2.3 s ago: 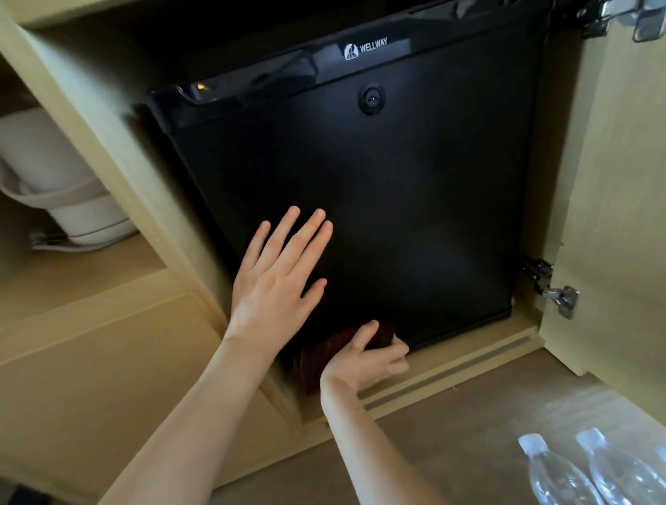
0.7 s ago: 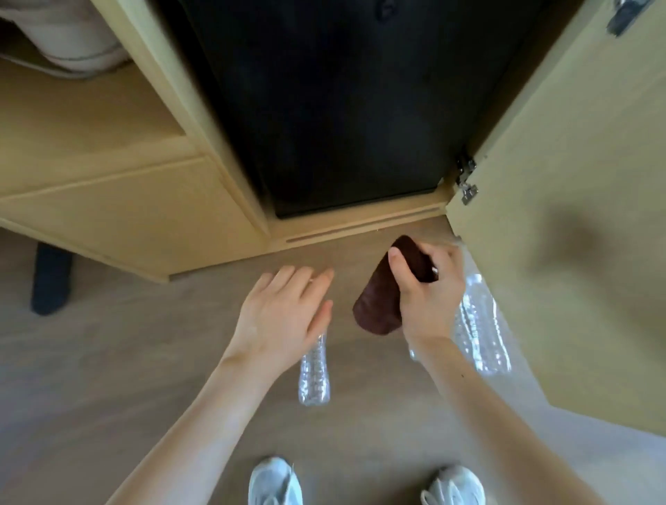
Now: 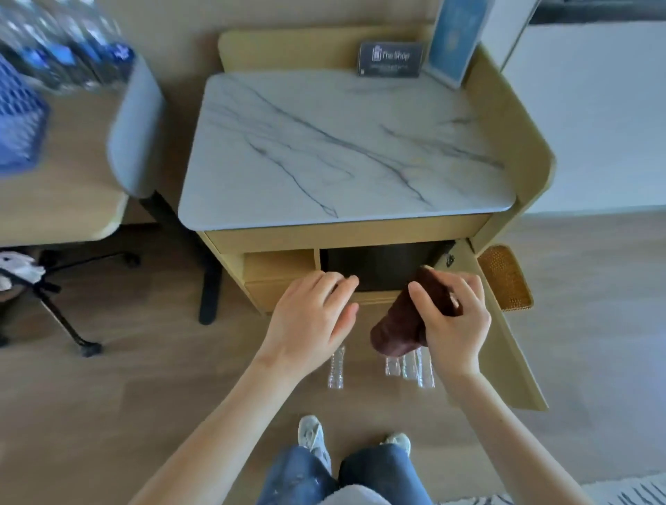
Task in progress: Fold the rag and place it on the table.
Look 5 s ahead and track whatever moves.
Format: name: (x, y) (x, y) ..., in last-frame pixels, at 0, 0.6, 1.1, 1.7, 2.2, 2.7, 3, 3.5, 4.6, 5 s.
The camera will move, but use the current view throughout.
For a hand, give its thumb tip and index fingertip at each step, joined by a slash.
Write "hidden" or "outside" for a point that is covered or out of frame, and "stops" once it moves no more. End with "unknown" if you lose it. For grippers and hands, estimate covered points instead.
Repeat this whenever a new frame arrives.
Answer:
dark brown rag: (408, 318) (396, 337) (287, 281) (208, 193) (257, 173) (258, 166) (267, 183) (251, 167) (242, 165) (246, 122)
left hand: (351, 301)/(351, 281) (308, 322)/(303, 303) (198, 289)/(200, 278) (138, 206)/(141, 197) (204, 162)/(206, 156) (237, 158)/(242, 150) (263, 163)/(279, 150) (222, 147)/(240, 151) (202, 152)/(202, 146) (200, 113)/(201, 113)
right hand: (411, 284)/(424, 272) (388, 296)/(394, 280) (288, 247)/(289, 235) (217, 169)/(214, 156) (250, 144)/(255, 143) (287, 150)/(282, 146) (293, 176)/(286, 164) (277, 155)/(271, 152) (216, 171)/(223, 154) (223, 122)/(232, 111)

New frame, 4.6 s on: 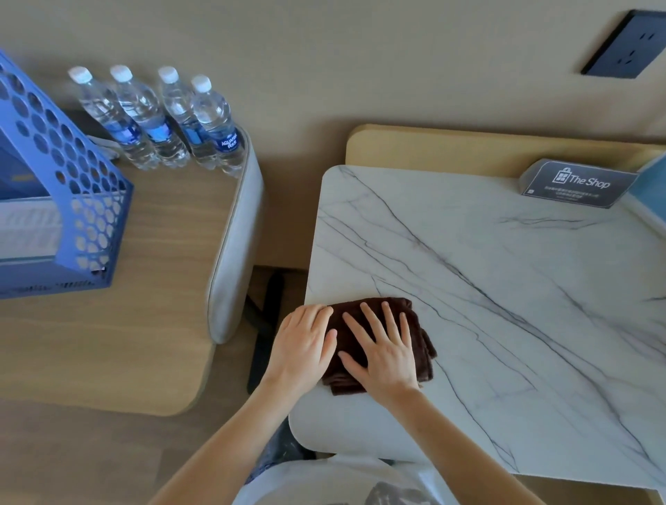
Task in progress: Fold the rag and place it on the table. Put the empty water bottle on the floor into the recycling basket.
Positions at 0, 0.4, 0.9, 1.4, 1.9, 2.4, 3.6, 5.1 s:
dark brown rag: (377, 344) (377, 261) (375, 198) (375, 195) (375, 195) (375, 195) (375, 195) hidden
left hand: (331, 331)/(327, 312) (330, 262)/(326, 252) (329, 227)/(326, 223) (337, 234)/(333, 228) (349, 375)/(339, 346) (379, 413)/(365, 383) outside outside
right hand: (342, 350)/(349, 315) (350, 260)/(358, 237) (350, 192)/(360, 176) (382, 220)/(388, 210) (396, 375)/(403, 354) (439, 408)/(445, 384) outside outside

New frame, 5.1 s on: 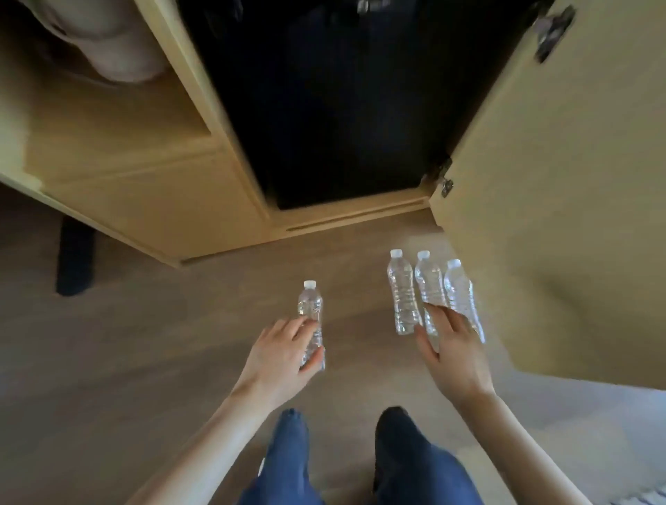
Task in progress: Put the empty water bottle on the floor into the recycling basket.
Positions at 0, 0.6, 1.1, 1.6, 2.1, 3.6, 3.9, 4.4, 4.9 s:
empty clear plastic bottle: (311, 323) (311, 323) (316, 329) (316, 323) (261, 270) hidden hidden hidden hidden
empty clear plastic bottle: (403, 292) (403, 292) (389, 297) (375, 292) hidden hidden hidden hidden hidden
left hand: (320, 351)/(316, 331) (326, 328)/(316, 300) (327, 332)/(301, 309) (325, 327)/(305, 323) (264, 278)/(192, 254) unknown
right hand: (420, 331)/(426, 309) (394, 315)/(402, 296) (386, 310)/(402, 284) (376, 324)/(397, 296) (443, 293)/(518, 213) unknown

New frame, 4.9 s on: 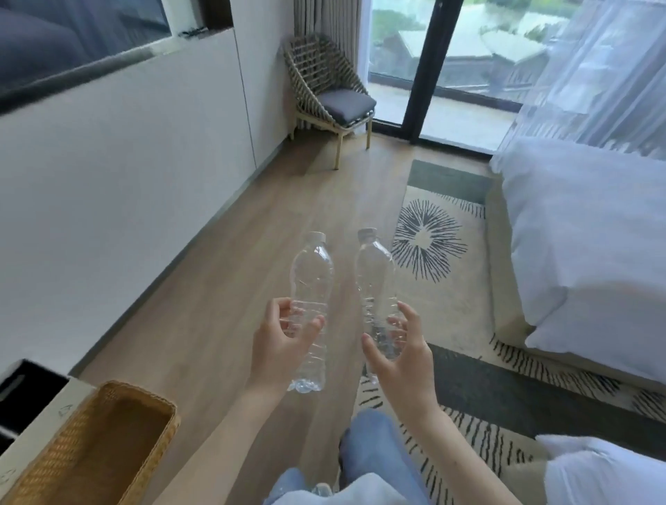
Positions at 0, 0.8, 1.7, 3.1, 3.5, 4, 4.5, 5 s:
empty clear plastic bottle: (310, 312) (115, 256) outside (49, 491) (87, 490) (94, 491) (92, 489) (89, 485)
empty clear plastic bottle: (377, 302) (146, 238) outside (40, 488) (83, 491) (91, 495) stops
left hand: (321, 320)/(301, 307) (142, 297)/(122, 314) outside (68, 490)/(78, 502) (98, 493)/(109, 504) (104, 493)/outside (104, 494)/outside (100, 494)/outside
right hand: (362, 339)/(394, 304) (173, 260)/(155, 231) outside (61, 473)/(31, 485) (99, 477)/(79, 487) (105, 481)/(86, 490) (109, 481)/(81, 492) (101, 482)/(76, 491)

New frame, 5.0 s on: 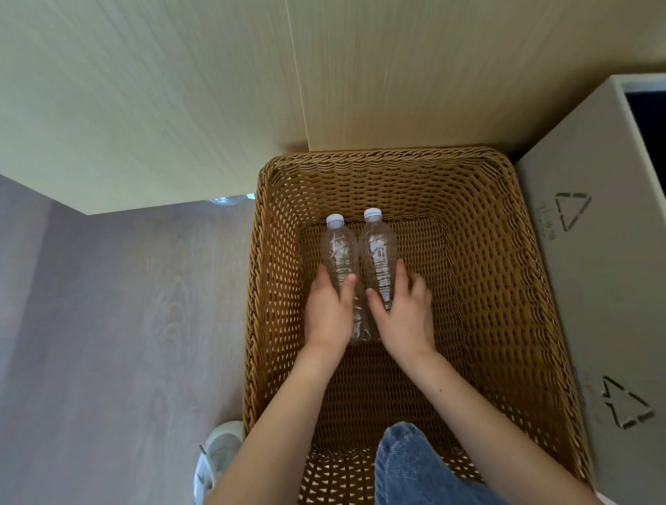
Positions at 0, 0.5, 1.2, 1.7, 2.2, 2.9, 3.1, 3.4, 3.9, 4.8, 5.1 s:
empty clear plastic bottle: (343, 276) (378, 286) stops
left hand: (350, 272)/(328, 260) (374, 249)/(366, 245) unknown
right hand: (372, 288)/(406, 259) (424, 279)/(442, 251) unknown

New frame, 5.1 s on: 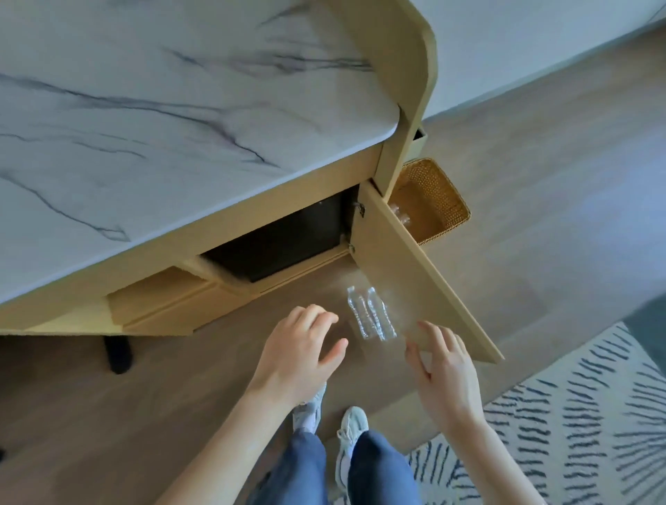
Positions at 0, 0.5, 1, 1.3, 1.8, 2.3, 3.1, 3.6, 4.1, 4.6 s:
empty clear plastic bottle: (360, 313) (360, 313) (360, 313) (363, 313) (354, 319) (335, 331) (374, 287) (517, 303) outside outside
empty clear plastic bottle: (380, 314) (380, 314) (380, 314) (375, 313) (372, 323) (366, 332) (619, 432) outside hidden hidden
left hand: (343, 339)/(335, 325) (352, 321)/(350, 315) (357, 322)/(356, 313) (363, 320)/(354, 316) (362, 325)/(351, 325) (348, 343)/(334, 338) (426, 459)/(388, 393) outside/(635, 414) outside outside
right hand: (412, 342)/(420, 328) (377, 335)/(382, 326) (377, 330)/(383, 324) (378, 326)/(386, 316) (371, 338)/(384, 327) (363, 350)/(373, 342) (533, 473)/(590, 436) outside outside outside

